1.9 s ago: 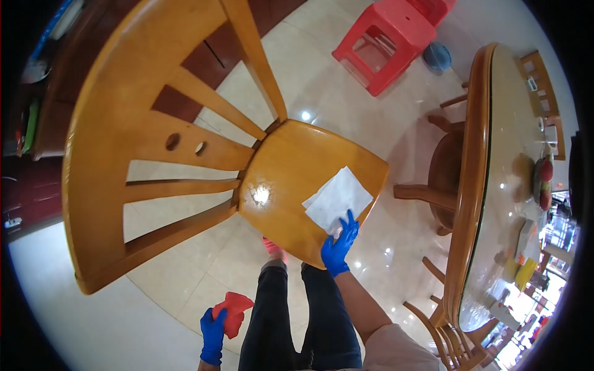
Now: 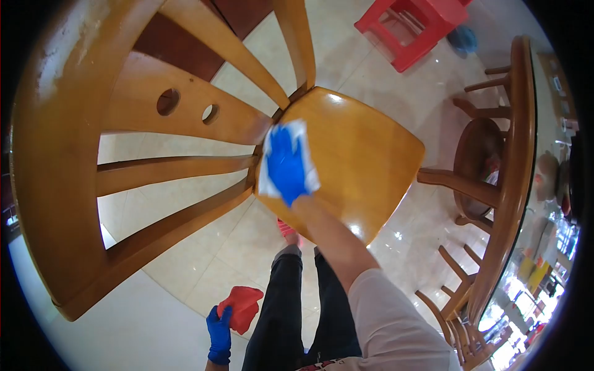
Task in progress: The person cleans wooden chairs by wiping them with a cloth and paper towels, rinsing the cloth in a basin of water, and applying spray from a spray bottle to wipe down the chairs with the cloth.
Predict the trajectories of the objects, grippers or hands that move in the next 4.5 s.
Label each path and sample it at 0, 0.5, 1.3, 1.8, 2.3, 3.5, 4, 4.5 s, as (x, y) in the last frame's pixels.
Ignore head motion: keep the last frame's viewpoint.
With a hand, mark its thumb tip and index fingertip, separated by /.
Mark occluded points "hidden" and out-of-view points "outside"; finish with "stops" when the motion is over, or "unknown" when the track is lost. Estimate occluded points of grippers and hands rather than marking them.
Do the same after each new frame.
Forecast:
white paper towel: (290, 158) (375, 150) (410, 150) (360, 232) (301, 226) (46, 292) (53, 256) (34, 263)
red cloth: (241, 307) (236, 308) (247, 306) (228, 305) (233, 307) (127, 335) (118, 352) (134, 348)
left hand: (227, 307)/(229, 309) (224, 308)/(226, 309) (232, 308)/(232, 308) (213, 304)/(215, 302) (217, 307)/(220, 304) (114, 329)/(85, 295) (103, 340)/(75, 304) (113, 337)/(88, 306)
right hand: (279, 158)/(278, 137) (371, 144)/(377, 131) (409, 138)/(417, 125) (352, 229)/(367, 213) (302, 236)/(289, 224) unknown

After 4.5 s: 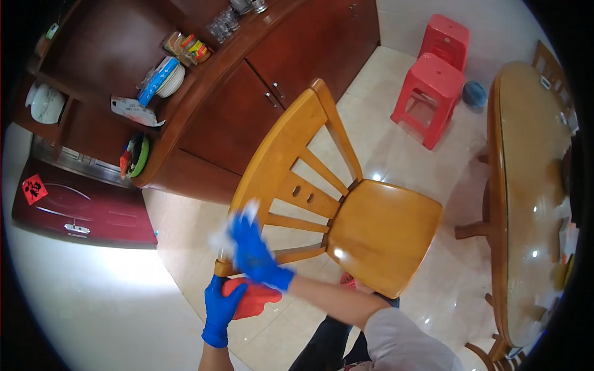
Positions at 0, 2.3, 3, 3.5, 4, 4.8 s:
white paper towel: (234, 230) (335, 178) (350, 151) (323, 243) (313, 301) hidden
red cloth: (251, 297) (258, 292) (261, 294) (278, 317) (287, 338) hidden
left hand: (242, 287)/(231, 271) (245, 288)/(234, 274) (246, 290)/(226, 270) (270, 316)/(255, 288) (284, 336)/(274, 312) unknown
right hand: (253, 231)/(242, 218) (334, 184)/(342, 171) (353, 149)/(353, 140) (324, 243)/(329, 234) (323, 304)/(315, 298) unknown

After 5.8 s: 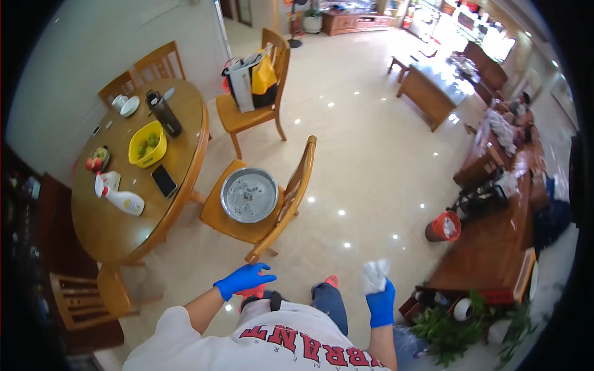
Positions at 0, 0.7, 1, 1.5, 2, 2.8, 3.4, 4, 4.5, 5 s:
white paper towel: (374, 275) (333, 121) (313, 114) (286, 131) (300, 168) (276, 213) (240, 246) (255, 239) (219, 164) (211, 212)
red cloth: (251, 289) (294, 250) (297, 217) (313, 185) (315, 195) (310, 189) (308, 186) (305, 187) (316, 191) (316, 191)
left hand: (273, 280)/(268, 273) (259, 247)/(277, 245) (268, 221)/(268, 218) (286, 188)/(278, 196) (290, 208)/(285, 224) (298, 210)/(299, 225) (294, 208)/(294, 224) (292, 208)/(293, 223) (305, 213)/(308, 227) (333, 213)/(342, 228)
right hand: (384, 277)/(376, 267) (339, 119)/(331, 119) (315, 107)/(307, 114) (286, 122)/(283, 135) (303, 158)/(293, 173) (273, 212)/(277, 217) (246, 239)/(230, 247) (247, 238)/(251, 241) (218, 161)/(216, 166) (212, 205)/(205, 211)

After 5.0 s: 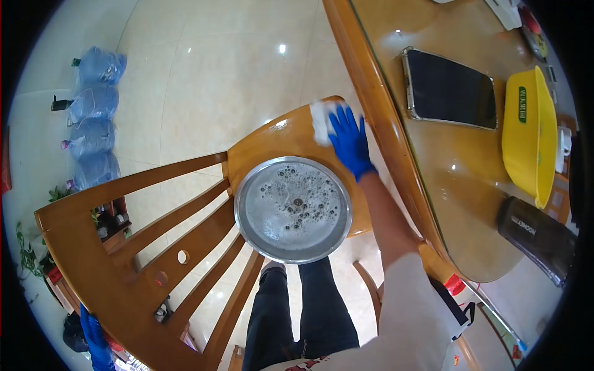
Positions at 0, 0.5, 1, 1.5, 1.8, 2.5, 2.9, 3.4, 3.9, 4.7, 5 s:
white paper towel: (325, 122) (361, 205) (345, 166) (314, 140) (332, 164) (291, 125) (337, 150) (260, 180) (238, 108) (303, 160) (300, 152)
red cloth: (115, 340) (115, 340) (256, 340) (288, 276) (290, 271) (292, 284) (295, 285) (280, 289) stops
round metal basin: (293, 210) (293, 210) (293, 210) (290, 210) (295, 207) (304, 228) (312, 234) (300, 237) (306, 240) stops
left hand: (92, 319)/(86, 302) (95, 316)/(94, 295) (240, 331)/(243, 325) (285, 257)/(292, 249) (291, 252)/(290, 242) (290, 268)/(288, 259) (297, 268)/(297, 259) (282, 271)/(280, 261) stops
right hand: (336, 132)/(334, 113) (354, 218)/(353, 201) (348, 185)/(349, 167) (335, 144)/(326, 128) (347, 173)/(338, 162) (310, 129)/(298, 115) (349, 158)/(349, 142) (279, 186)/(267, 180) (247, 112)/(241, 97) (314, 170)/(308, 159) (315, 155)/(311, 139)

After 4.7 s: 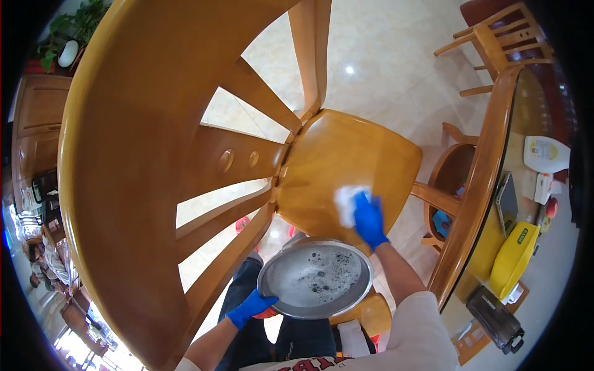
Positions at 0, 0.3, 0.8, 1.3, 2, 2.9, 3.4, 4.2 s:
white paper towel: (351, 204) (357, 199) (356, 257) (354, 294) hidden (299, 329) (109, 297) (44, 249)
red cloth: (266, 312) (270, 311) (284, 287) (294, 268) (278, 309) (165, 347) (185, 357) (69, 328)
round metal basin: (316, 278) (317, 275) (327, 240) (333, 216) (323, 250) stops
left hand: (277, 297)/(276, 284) (280, 297)/(279, 282) (296, 270)/(292, 255) (303, 248)/(302, 238) (282, 291)/(288, 285) (151, 336)/(151, 328) (174, 352)/(173, 350) (68, 329)/(65, 324)
right hand: (350, 214)/(347, 201) (361, 203)/(364, 188) (375, 253)/(374, 247) (358, 288)/(355, 289) (340, 322)/(347, 316) (301, 309)/(305, 313) (108, 282)/(112, 287) (53, 261)/(55, 261)

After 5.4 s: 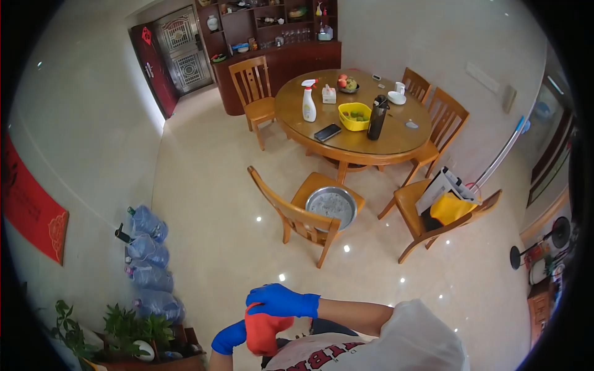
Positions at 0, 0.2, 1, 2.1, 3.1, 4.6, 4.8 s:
red cloth: (265, 329) (245, 292) (177, 132) (223, 107) (220, 105) (214, 108) (222, 147)
white spray bottle: (309, 102) (309, 102) (309, 102) (239, 131) (251, 130) (306, 107) (306, 107)
left hand: (255, 323)/(263, 318) (232, 291)/(239, 281) (189, 136)/(189, 131) (220, 104)/(227, 106) (223, 105)/(224, 107) (211, 111)/(215, 115) (211, 137)/(224, 138)
right hand: (253, 311)/(250, 305) (237, 264)/(234, 260) (292, 102)/(301, 99) (228, 119)/(227, 114) (240, 115)/(243, 111) (223, 122)/(236, 118) (234, 161)/(241, 164)

